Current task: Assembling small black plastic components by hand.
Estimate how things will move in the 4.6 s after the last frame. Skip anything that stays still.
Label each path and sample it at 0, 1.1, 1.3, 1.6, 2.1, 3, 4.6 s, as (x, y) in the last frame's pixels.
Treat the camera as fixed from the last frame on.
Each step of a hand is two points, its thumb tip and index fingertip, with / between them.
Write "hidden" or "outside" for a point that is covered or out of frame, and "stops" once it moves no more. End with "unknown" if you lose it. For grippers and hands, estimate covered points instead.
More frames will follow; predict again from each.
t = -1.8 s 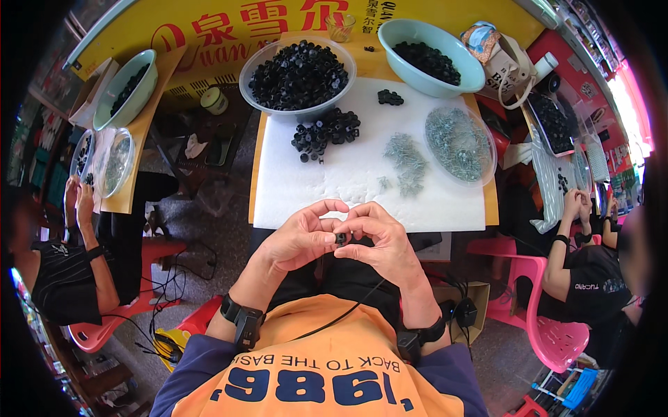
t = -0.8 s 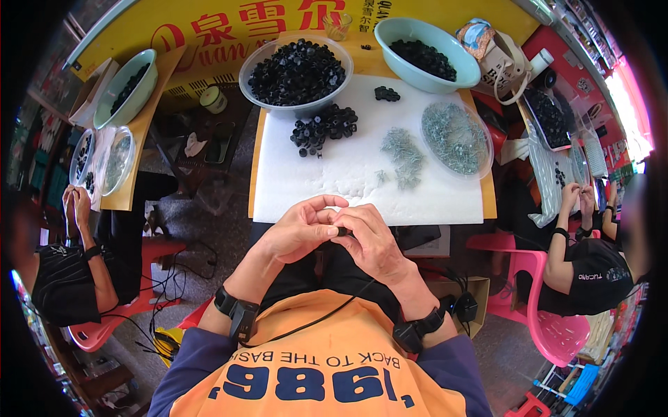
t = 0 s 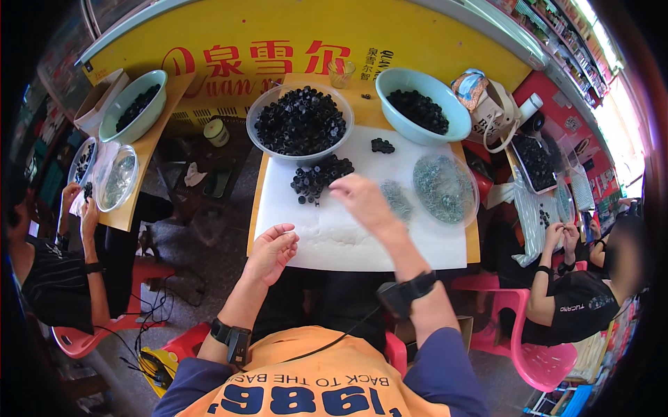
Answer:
small black plastic disc: hidden (405, 244) (396, 244) (377, 247) (394, 238) (375, 260) (372, 245)
tiny metal spring: hidden hidden (354, 209) (357, 238) hidden hidden hidden
left hand: (292, 231)/(291, 226) (357, 211)/(358, 210) (348, 211)/(348, 208) (345, 235)/(351, 228) (312, 248)/(316, 246) (310, 326)/(308, 318) (331, 215)/(334, 209)
right hand: (336, 190)/(338, 183) (405, 246)/(401, 235) (402, 246)/(396, 235) (384, 249)/(377, 237) (395, 242)/(392, 232) (380, 262)/(375, 252) (379, 247)/(375, 235)

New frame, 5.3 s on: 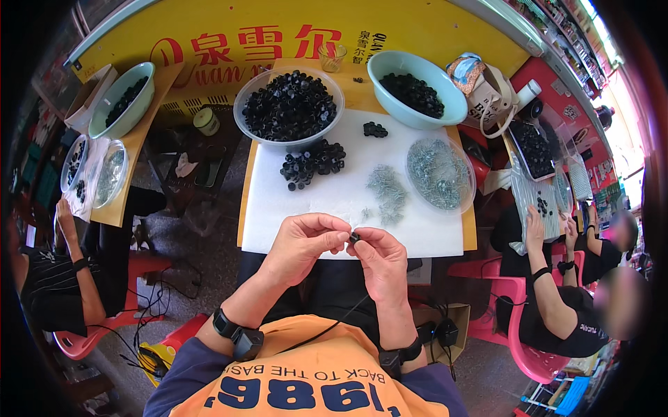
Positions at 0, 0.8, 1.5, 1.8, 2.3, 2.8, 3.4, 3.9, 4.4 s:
small black plastic disc: (355, 238) (349, 242) (337, 238) (335, 241) (379, 226) (352, 255) (338, 279) (334, 280) (332, 278)
small black plastic cap: hidden hidden hidden hidden (288, 184) (290, 193) (324, 273) stops
tiny metal spring: (351, 231) (348, 238) (335, 234) hidden hidden hidden (332, 278) hidden hidden
left hand: (341, 232)/(343, 228) (338, 237)/(342, 231) (325, 232)/(330, 230) (327, 237)/(332, 236) (287, 184)/(283, 181) (292, 196)/(289, 188) (313, 275)/(321, 258) (313, 268)/(324, 262) (314, 270)/(324, 264)
right hand: (357, 243)/(356, 228) (351, 242)/(354, 231) (336, 246)/(341, 230) (339, 244)/(339, 234) (374, 232)/(381, 220) (350, 260)/(353, 248) (343, 285)/(346, 275) (336, 284)/(341, 274) (333, 283)/(338, 274)

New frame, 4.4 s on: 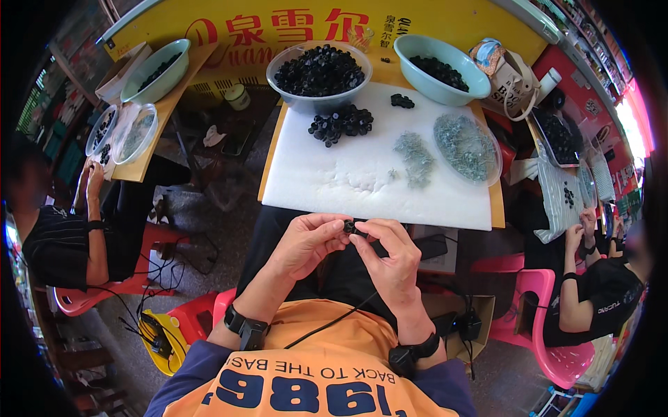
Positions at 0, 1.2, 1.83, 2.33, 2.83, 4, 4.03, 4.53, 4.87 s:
small black plastic disc: (354, 228) (354, 227) (352, 233) (351, 248) (350, 246) (352, 240) (354, 239) (360, 221) hidden
small black plastic cap: (349, 226) (350, 225) (350, 232) (349, 248) (348, 246) (351, 240) (353, 239) (359, 221) hidden
left hand: (336, 222)/(347, 218) (337, 218)/(347, 214) (342, 226)/(349, 220) (343, 241)/(350, 223) (343, 239)/(351, 226) (344, 233)/(349, 216) (344, 231)/(350, 215) (349, 211)/(358, 204) (320, 178)/(330, 179)
right hand: (355, 236)/(362, 223) (355, 235)/(360, 223) (349, 242)/(357, 224) (343, 259)/(346, 237) (345, 258)/(348, 238) (341, 244)/(345, 229) (342, 242)/(347, 227) (352, 226)/(357, 210) (434, 110)/(425, 104)

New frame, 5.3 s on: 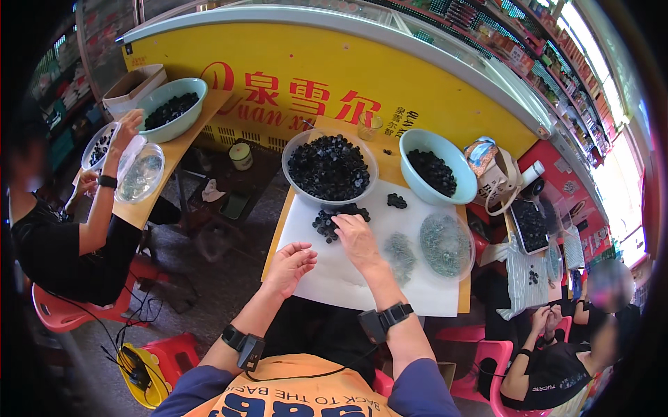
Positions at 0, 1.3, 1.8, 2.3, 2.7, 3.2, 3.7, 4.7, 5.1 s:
small black plastic disc: hidden hidden (382, 262) (412, 296) (400, 296) hidden hidden hidden hidden
tiny metal spring: hidden hidden hidden hidden (372, 269) (368, 271) (366, 268) (362, 275) (360, 279)
left hand: (307, 249)/(307, 245) (314, 255)/(316, 252) (323, 259)/(324, 256) (371, 267)/(369, 264) (368, 269)/(364, 265) (363, 272)/(361, 270) (361, 267)/(360, 268) (354, 273)/(356, 271) (352, 275)/(356, 274)
right hand: (338, 230)/(336, 217) (334, 244)/(337, 234) (377, 265)/(383, 261) (410, 298)/(412, 289) (399, 297)/(400, 288) (373, 276)/(371, 273) (372, 271)/(370, 270) (366, 279)/(367, 276) (378, 283)/(380, 282)

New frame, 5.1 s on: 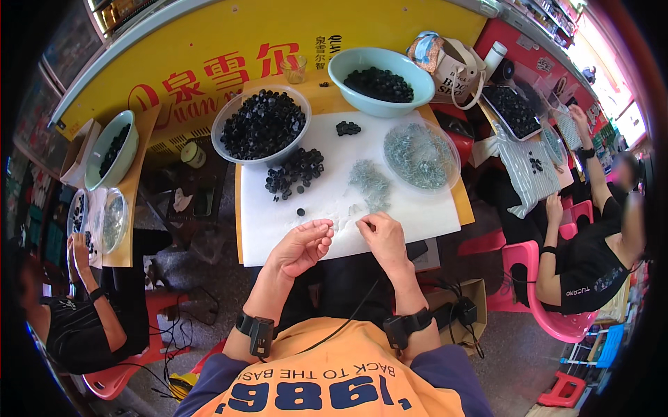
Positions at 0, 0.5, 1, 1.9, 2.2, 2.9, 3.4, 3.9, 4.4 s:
small black plastic disc: hidden (365, 224) (338, 232) (341, 232) (334, 235) (342, 234) (343, 237) (338, 238) (332, 239)
small black plastic cap: (301, 212) (301, 212) (301, 212) (301, 212) (301, 212) (301, 212) (315, 231) (319, 234) (316, 240)
tiny metal spring: (334, 225) (330, 225) (333, 228) (337, 233) (328, 236) (333, 236) (337, 237) (332, 238) (327, 240)
left hand: (323, 224)/(328, 221) (319, 222)/(322, 220) (327, 229)/(328, 226) (330, 232)/(332, 230) (321, 236)/(323, 236) (301, 216)/(297, 206) (318, 236)/(317, 224) (313, 237)/(319, 223) (310, 244)/(316, 228)
right hand: (359, 223)/(361, 220) (370, 223)/(359, 215) (344, 232)/(335, 221) (338, 239)/(337, 227) (333, 239)/(331, 227) (341, 238)/(339, 226) (341, 242)/(342, 231) (337, 244)/(339, 232) (332, 245)/(335, 232)

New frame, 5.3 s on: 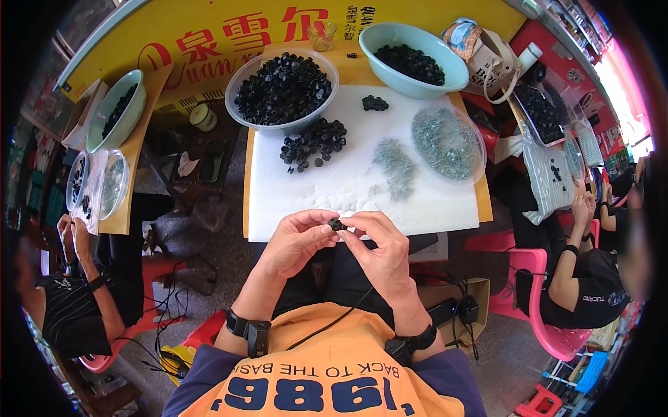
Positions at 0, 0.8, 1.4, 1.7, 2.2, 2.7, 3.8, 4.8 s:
small black plastic disc: (342, 227) (340, 230) (339, 230) (338, 231) (337, 232) (337, 231) (331, 246) (341, 237)
small black plastic cap: (335, 224) (335, 226) (333, 224) (333, 225) (334, 229) (334, 230) (329, 247) (339, 237)
left hand: (324, 225)/(334, 214) (325, 227)/(334, 215) (322, 223)/(333, 215) (322, 223)/(333, 216) (324, 226)/(334, 217) (325, 226)/(335, 219) (322, 244)/(331, 221) (333, 234)/(340, 217)
right hand: (345, 232)/(346, 217) (342, 236)/(346, 223) (341, 235)/(346, 224) (342, 237)/(346, 224) (340, 239)/(344, 227) (336, 240)/(343, 226) (327, 258)/(327, 236) (333, 242)/(335, 226)

